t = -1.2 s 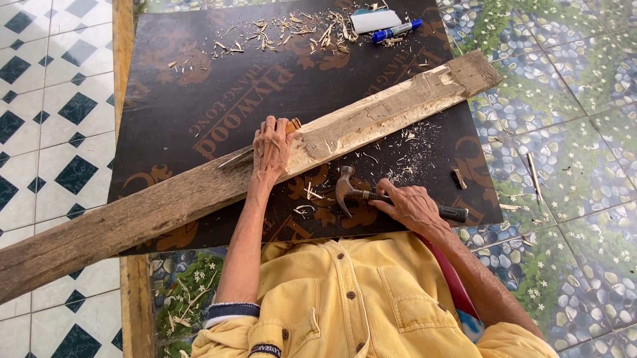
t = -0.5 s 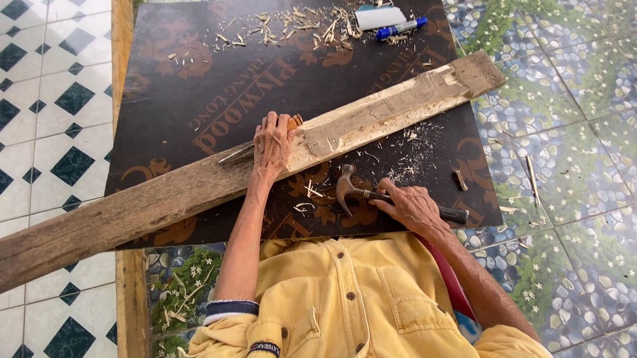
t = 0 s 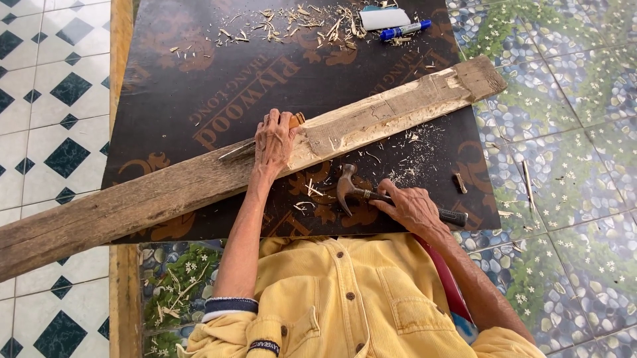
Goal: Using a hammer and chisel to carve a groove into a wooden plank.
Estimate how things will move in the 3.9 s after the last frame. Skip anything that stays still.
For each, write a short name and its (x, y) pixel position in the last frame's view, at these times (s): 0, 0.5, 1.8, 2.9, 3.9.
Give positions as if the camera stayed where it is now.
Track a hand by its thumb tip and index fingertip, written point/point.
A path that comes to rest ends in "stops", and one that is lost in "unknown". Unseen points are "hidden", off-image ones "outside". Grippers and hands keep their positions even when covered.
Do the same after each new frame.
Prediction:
wood-handled chisel: (260, 139) (260, 140) (259, 140) (292, 124) (296, 132)
left hand: (300, 128)/(289, 120) (301, 128)/(289, 121) (300, 128)/(288, 120) (285, 96)/(285, 85) (280, 113)/(280, 118)

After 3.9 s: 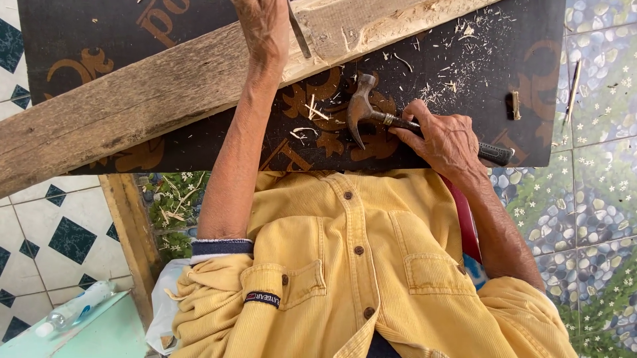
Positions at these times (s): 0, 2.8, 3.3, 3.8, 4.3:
wood-handled chisel: (292, 18) (263, 14) (252, 12) outside (228, 14)

